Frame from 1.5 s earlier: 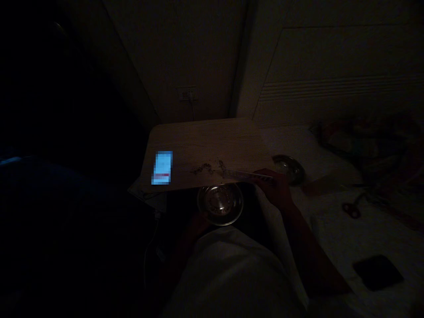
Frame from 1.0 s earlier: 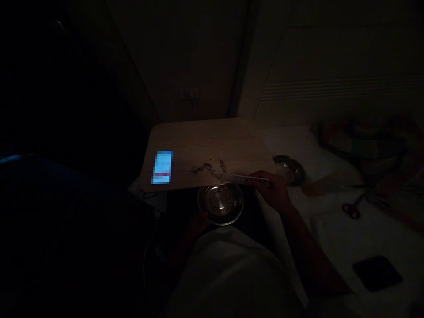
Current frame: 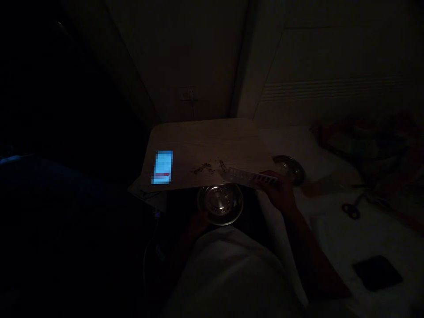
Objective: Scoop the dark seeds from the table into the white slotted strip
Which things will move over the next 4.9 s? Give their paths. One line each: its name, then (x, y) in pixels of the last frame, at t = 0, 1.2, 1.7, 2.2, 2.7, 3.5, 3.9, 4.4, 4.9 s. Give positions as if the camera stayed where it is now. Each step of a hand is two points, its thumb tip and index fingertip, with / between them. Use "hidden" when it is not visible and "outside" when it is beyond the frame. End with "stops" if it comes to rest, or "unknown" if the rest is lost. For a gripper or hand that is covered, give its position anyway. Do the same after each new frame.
white slotted strip: (252, 178) (251, 176) (252, 166) (242, 169) (241, 169) (245, 173) (243, 174) (250, 170) (249, 171)
right hand: (257, 181)/(257, 179) (256, 179)/(257, 177) (257, 169)/(257, 167) (248, 173)/(247, 169) (247, 173)/(247, 169) (250, 176)/(250, 173) (248, 177)/(248, 174) (254, 174)/(254, 172) (253, 175)/(253, 172)

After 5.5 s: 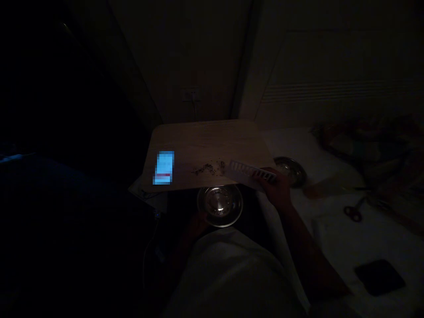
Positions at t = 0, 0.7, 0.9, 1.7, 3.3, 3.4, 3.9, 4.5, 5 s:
white slotted strip: (252, 172) (244, 175) (244, 175) (246, 175) (244, 172) (242, 173) (243, 174) (240, 175) (240, 179)
right hand: (255, 177)/(256, 174) (249, 178)/(248, 175) (249, 179)/(248, 175) (251, 180)/(251, 177) (248, 176)/(248, 174) (248, 177)/(248, 174) (248, 177)/(248, 175) (247, 180)/(246, 177) (245, 183)/(244, 180)

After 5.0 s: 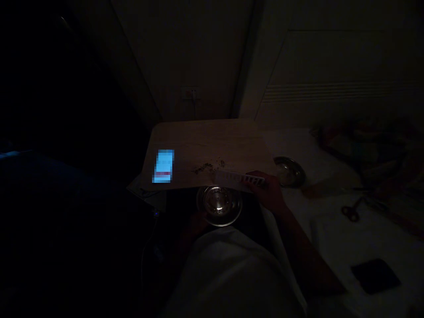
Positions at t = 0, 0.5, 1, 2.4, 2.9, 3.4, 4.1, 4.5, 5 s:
white slotted strip: (240, 178) (246, 170) (238, 173) (259, 168) (255, 171) (253, 173) (245, 175) (242, 177) (248, 176)
right hand: (245, 182)/(244, 179) (250, 175)/(250, 171) (244, 177)/(243, 174) (263, 172)/(265, 170) (260, 175)/(260, 172) (258, 176)/(258, 175) (251, 180)/(250, 177) (250, 181)/(248, 178) (254, 180)/(252, 177)

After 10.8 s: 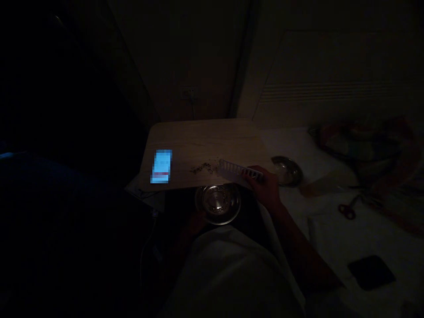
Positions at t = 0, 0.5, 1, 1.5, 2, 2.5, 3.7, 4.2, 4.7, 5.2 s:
white slotted strip: (240, 171) (238, 174) (237, 177) (238, 172) (237, 164) (235, 167) (231, 174) (211, 181) (232, 175) (231, 177)
round steel bowl: (217, 203) (218, 204) (218, 203) (217, 203) (216, 203) (215, 203) (212, 204) (204, 203) (208, 204) (211, 204)
left hand: (207, 208)/(211, 202) (205, 205)/(211, 201) (207, 210)/(209, 201) (206, 210)/(208, 203) (205, 210)/(208, 198) (202, 208)/(207, 196) (199, 204)/(202, 196) (198, 209)/(193, 196) unknown
right hand: (246, 176)/(245, 173) (244, 178)/(242, 175) (243, 180)/(241, 177) (243, 177)/(243, 174) (241, 169)/(242, 166) (239, 172)/(239, 169) (236, 177)/(235, 175) (213, 185)/(210, 183) (240, 180)/(237, 177) (238, 182)/(235, 179)

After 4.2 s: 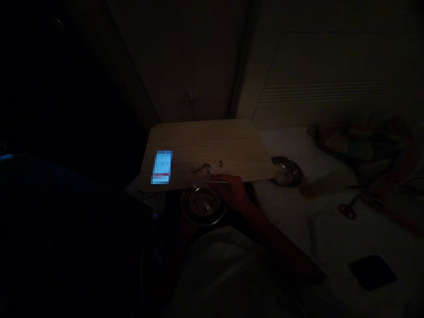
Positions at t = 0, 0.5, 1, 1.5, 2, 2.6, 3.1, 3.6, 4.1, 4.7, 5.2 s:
white slotted strip: (211, 182) (231, 176) (230, 178) (233, 175) (231, 177) (229, 178) (229, 180) (231, 179) (230, 180) (233, 177) (238, 180)
round steel bowl: (203, 204) (207, 204) (211, 204) stops
right hand: (212, 186)/(209, 184) (239, 181)/(236, 177) (237, 183)/(234, 180) (239, 181)/(236, 177) (237, 181)/(234, 179) (237, 183)/(233, 180) (236, 184)/(233, 182) (237, 184)/(234, 181) (237, 185)/(235, 182) (239, 182)/(237, 179) (243, 185)/(242, 182)

